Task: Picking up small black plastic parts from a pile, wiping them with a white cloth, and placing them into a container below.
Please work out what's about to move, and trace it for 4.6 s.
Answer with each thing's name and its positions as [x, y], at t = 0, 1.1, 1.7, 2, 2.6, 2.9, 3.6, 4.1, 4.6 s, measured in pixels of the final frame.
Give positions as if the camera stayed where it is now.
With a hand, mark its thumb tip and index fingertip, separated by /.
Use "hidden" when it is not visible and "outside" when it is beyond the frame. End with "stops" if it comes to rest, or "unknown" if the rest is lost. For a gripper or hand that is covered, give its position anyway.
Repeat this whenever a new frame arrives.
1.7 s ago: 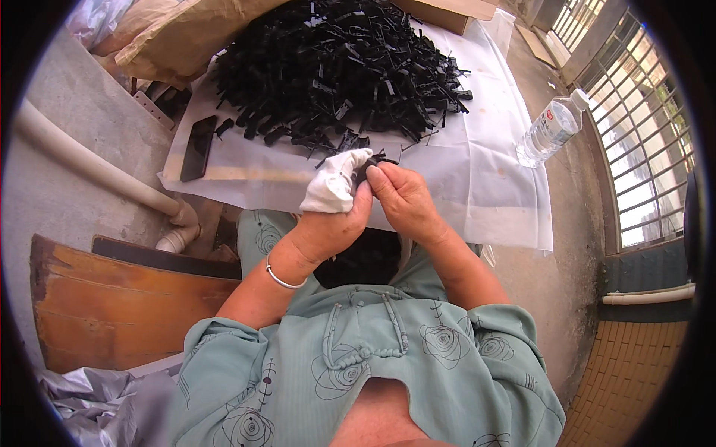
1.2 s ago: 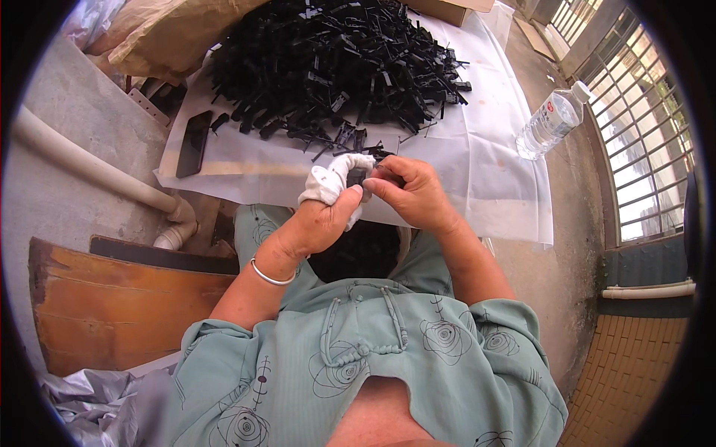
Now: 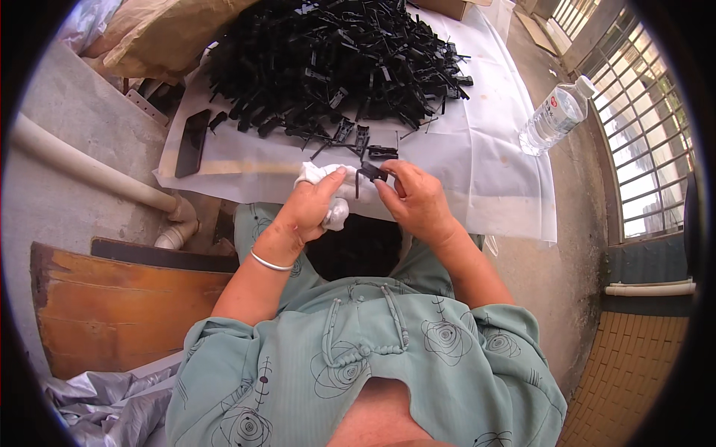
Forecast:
white cloth: [324, 183] [324, 188] [325, 185] [325, 188] [318, 185] [348, 126] [331, 156] [331, 170] [338, 169]
small black plastic part: [373, 172] [357, 180] [351, 181] [350, 185] hidden hidden hidden hidden hidden
small black plastic part: [361, 137] [361, 137] [361, 137] [361, 137] [361, 137] [365, 141] [373, 150] [362, 162] [364, 164]
left hand: [340, 167]/[353, 171] [362, 188]/[356, 162] [354, 191]/[364, 174] [357, 196]/[362, 177] [353, 187]/[353, 170] [367, 135]/[365, 126] [368, 158]/[371, 139] [369, 170]/[365, 146] [364, 176]/[375, 156]
right hand: [381, 186]/[381, 169] [367, 179]/[366, 190] [365, 189]/[370, 190] [363, 187]/[367, 197] [381, 158]/[388, 158] [389, 156]/[397, 153] [379, 145]/[381, 158] [371, 156]/[369, 172] [373, 172]/[374, 163]

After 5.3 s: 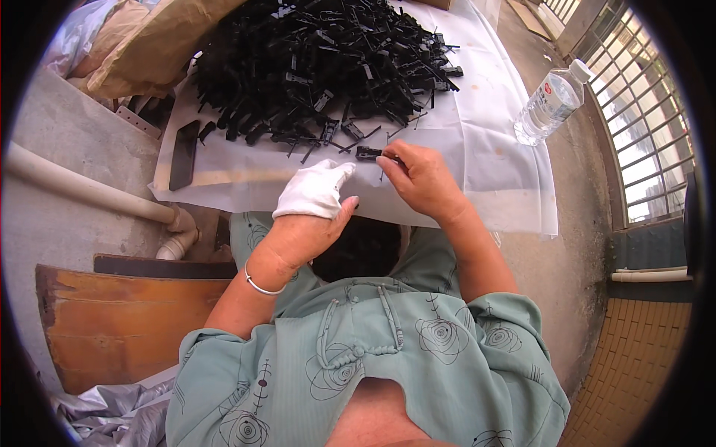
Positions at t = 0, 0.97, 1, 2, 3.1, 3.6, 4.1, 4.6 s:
white cloth: [313, 189] [311, 179] [311, 179] [319, 179] [302, 186] [299, 175] [300, 190] [279, 179]
small black plastic part: [369, 153] [351, 171] [349, 171] [346, 176] hidden hidden hidden hidden
small black plastic part: [352, 131] [352, 131] [352, 131] [352, 131] [359, 143] [333, 162] [329, 179] [306, 165]
left hand: [350, 193]/[349, 174] [355, 185]/[356, 166] [354, 184]/[354, 164] [351, 189]/[363, 172] [331, 188]/[335, 171] [333, 169]/[331, 155] [333, 186]/[331, 164] [317, 174]/[313, 155]
right hand: [384, 162]/[382, 163] [361, 170]/[370, 176] [361, 173]/[370, 179] [357, 175]/[363, 177] [366, 154]/[376, 148] [333, 193]/[342, 187] [339, 176]/[345, 192] [343, 188]/[342, 184]

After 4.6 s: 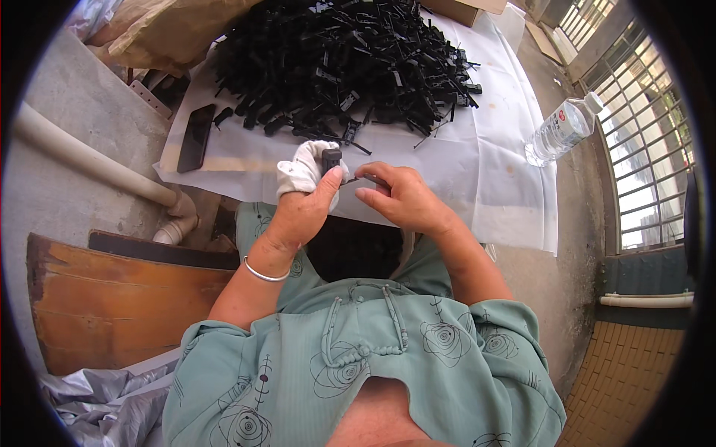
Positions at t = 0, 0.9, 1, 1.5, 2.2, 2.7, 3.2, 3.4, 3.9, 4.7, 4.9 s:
white cloth: [302, 170] [319, 194] [317, 193] [320, 160] [324, 178] [316, 171] [322, 181] [317, 185] [299, 165] [313, 174] [307, 174]
small black plastic part: [331, 160] [340, 182] [347, 189] hidden hidden hidden hidden hidden hidden hidden hidden
small black plastic part: [350, 131] [350, 131] [350, 131] [351, 154] [352, 170] [343, 167] [346, 175] [340, 177] hidden hidden hidden
small black plastic part: hidden hidden hidden hidden hidden hidden hidden hidden [358, 140] [355, 161] [343, 163]
left hand: [341, 171]/[338, 151] [348, 191]/[350, 172] [347, 188]/[348, 168] [351, 162]/[350, 145] [356, 177]/[356, 152] [347, 174]/[353, 152] [350, 184]/[358, 166] [348, 187]/[352, 168] [318, 154]/[328, 151] [355, 180]/[356, 157] [347, 177]/[346, 156]
right hand: [363, 187]/[362, 184] [346, 187]/[354, 200] [362, 171]/[369, 177] [367, 181]/[371, 181] [358, 164]/[360, 181] [365, 181]/[366, 172] [354, 178]/[362, 190] [350, 176]/[359, 189] [362, 147]/[365, 143] [349, 165]/[370, 178] [358, 170]/[369, 183]

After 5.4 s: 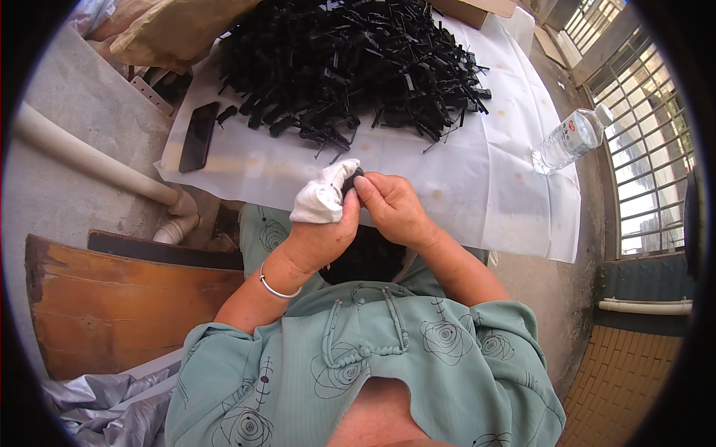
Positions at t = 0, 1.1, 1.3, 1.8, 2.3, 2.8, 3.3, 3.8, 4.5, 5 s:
white cloth: [321, 194] [316, 180] [314, 184] [305, 191] [316, 166] [315, 179] [311, 188] [297, 171] [316, 190] [312, 200]
small black plastic part: hidden hidden hidden hidden [353, 169] [359, 179] [344, 178] [326, 161] [338, 180] [340, 198]
left hand: [354, 192]/[355, 166] [346, 187]/[354, 163] [346, 189]/[351, 167] [339, 190]/[341, 172] [351, 172]/[349, 157] [355, 184]/[355, 161] [345, 186]/[345, 160] [333, 168]/[330, 147] [343, 190]/[347, 170] [341, 195]/[344, 177]
right hand: [357, 180]/[357, 197] [359, 185]/[367, 194] [353, 183]/[363, 195] [365, 141]/[369, 139] [362, 193]/[362, 183] [351, 168]/[368, 176] [350, 177]/[353, 192] [359, 186]/[361, 179] [343, 184]/[352, 196] [352, 161]/[360, 170]

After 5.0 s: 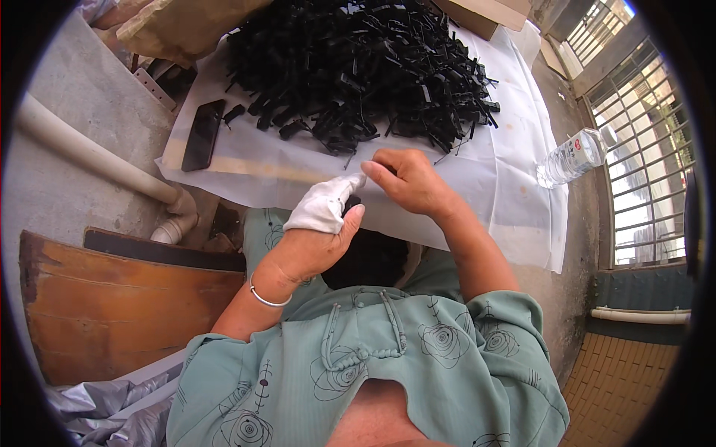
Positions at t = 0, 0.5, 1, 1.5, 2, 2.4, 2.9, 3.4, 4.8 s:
white cloth: [322, 206] [328, 192] [319, 188] [317, 187] [325, 188] [324, 204] [308, 178] [325, 185] [323, 203]
small black plastic part: hidden [349, 172] [360, 177] [352, 177] [351, 183] [345, 192] hidden hidden hidden
small black plastic part: hidden [343, 146] [343, 146] [343, 146] [343, 146] [343, 146] [349, 155] [369, 194] [353, 192]
left hand: [353, 202]/[355, 184] [332, 167]/[339, 161] [363, 190]/[365, 169] [357, 184]/[356, 157] [356, 193]/[363, 167] [348, 203]/[352, 181] [342, 172]/[337, 154] [359, 191]/[367, 170] [355, 199]/[355, 173]
right hand: [364, 168]/[370, 177] [367, 197]/[369, 189] [362, 176]/[373, 188] [365, 176]/[365, 188] [364, 192]/[367, 192] [350, 194]/[357, 207] [371, 170]/[367, 165] [368, 180]/[378, 175] [357, 184]/[353, 202]

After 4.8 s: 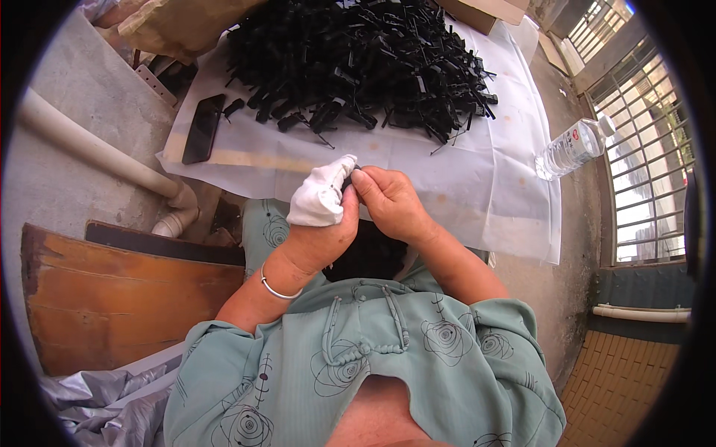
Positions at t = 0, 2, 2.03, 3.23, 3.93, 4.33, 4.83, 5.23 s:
white cloth: [320, 193] [301, 123] [300, 122] [311, 171] [303, 166] [308, 172] [299, 197] [283, 145]
small black plastic part: hidden hidden hidden [340, 162] [328, 160] [331, 166] [323, 193] hidden
left hand: [351, 189]/[351, 164] [324, 129]/[319, 111] [323, 128]/[318, 111] [344, 171]/[342, 145] [332, 164]/[336, 141] [337, 174]/[344, 157] [330, 197]/[329, 168] [313, 138]/[309, 121]
right hand: [354, 175]/[350, 193] [338, 150]/[347, 144] [338, 152]/[346, 145] [346, 157]/[349, 176] [359, 177]/[357, 165] [348, 172]/[353, 178] [331, 164]/[343, 173] [333, 160]/[336, 156]

